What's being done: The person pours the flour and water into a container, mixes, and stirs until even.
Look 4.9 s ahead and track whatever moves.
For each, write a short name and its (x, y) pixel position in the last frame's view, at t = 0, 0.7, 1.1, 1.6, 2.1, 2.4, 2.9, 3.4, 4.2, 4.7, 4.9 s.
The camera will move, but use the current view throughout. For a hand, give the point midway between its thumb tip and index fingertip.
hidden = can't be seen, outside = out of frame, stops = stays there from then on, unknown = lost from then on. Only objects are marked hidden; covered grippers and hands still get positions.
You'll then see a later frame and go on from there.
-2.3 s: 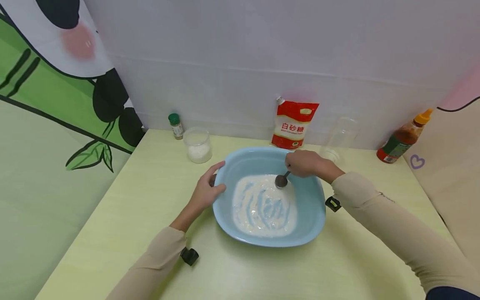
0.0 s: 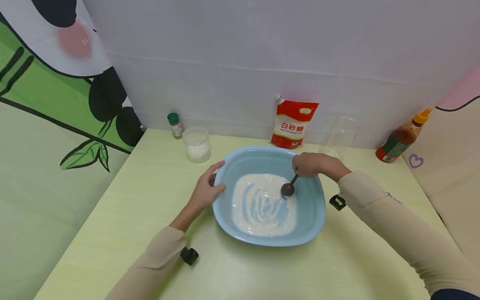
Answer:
dark metal spoon: (290, 187) (257, 216) (295, 198) (259, 176) (261, 216) (286, 193) (265, 185) (290, 196) (261, 215) (285, 184) (275, 181)
right hand: (289, 176) (260, 202) (291, 186) (263, 176) (264, 203) (286, 184) (266, 182) (288, 187) (264, 203) (287, 179) (276, 178)

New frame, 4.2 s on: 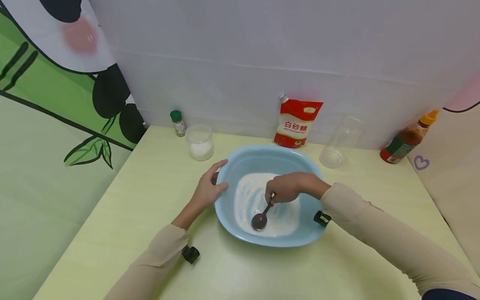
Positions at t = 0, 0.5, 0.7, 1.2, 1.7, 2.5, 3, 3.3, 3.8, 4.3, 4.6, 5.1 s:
dark metal spoon: (263, 215) (287, 184) (277, 181) (272, 209) (284, 173) (275, 217) (282, 181) (262, 183) (275, 214) (297, 184) (279, 173) (255, 179)
right hand: (266, 203) (289, 179) (279, 177) (275, 199) (287, 172) (277, 203) (285, 176) (265, 181) (277, 201) (294, 174) (279, 166) (257, 176)

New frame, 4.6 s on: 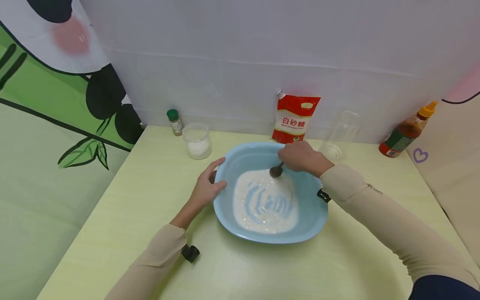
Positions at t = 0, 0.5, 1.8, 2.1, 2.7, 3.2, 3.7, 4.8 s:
dark metal spoon: (277, 170) (253, 177) (277, 170) (258, 172) (255, 216) (293, 193) (264, 179) (282, 182)
right hand: (277, 163) (255, 173) (278, 167) (261, 170) (259, 204) (293, 184) (269, 174) (282, 172)

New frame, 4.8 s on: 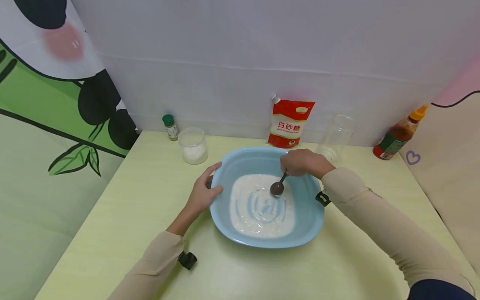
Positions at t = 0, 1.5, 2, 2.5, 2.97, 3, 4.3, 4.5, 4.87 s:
dark metal spoon: (279, 185) (282, 178) (247, 188) (270, 218) (281, 186) (279, 185) (284, 194) (273, 184) (248, 191)
right hand: (279, 176) (282, 171) (251, 183) (272, 207) (282, 179) (281, 178) (284, 184) (275, 177) (253, 187)

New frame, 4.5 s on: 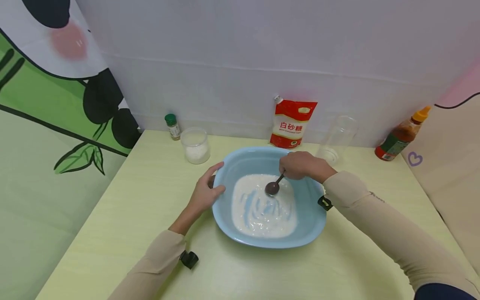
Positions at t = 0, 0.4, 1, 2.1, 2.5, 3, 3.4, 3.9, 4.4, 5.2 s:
dark metal spoon: (275, 184) (249, 191) (290, 207) (262, 213) (291, 196) (261, 172) (245, 199) (295, 209) (267, 173) (255, 220)
right hand: (277, 177) (255, 187) (291, 195) (265, 202) (291, 187) (264, 170) (250, 194) (292, 195) (272, 172) (259, 210)

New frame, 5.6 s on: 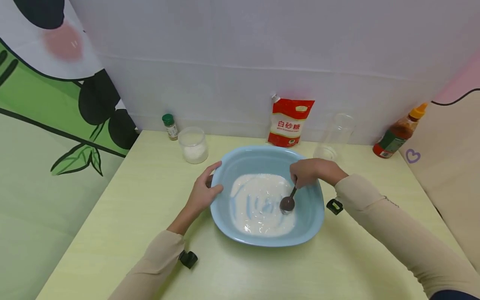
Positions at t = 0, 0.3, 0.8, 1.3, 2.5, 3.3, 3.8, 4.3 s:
dark metal spoon: (289, 199) (272, 175) (246, 207) (292, 196) (284, 205) (248, 191) (286, 213) (278, 176)
right hand: (289, 186) (275, 172) (251, 196) (290, 184) (283, 191) (251, 185) (283, 201) (278, 169)

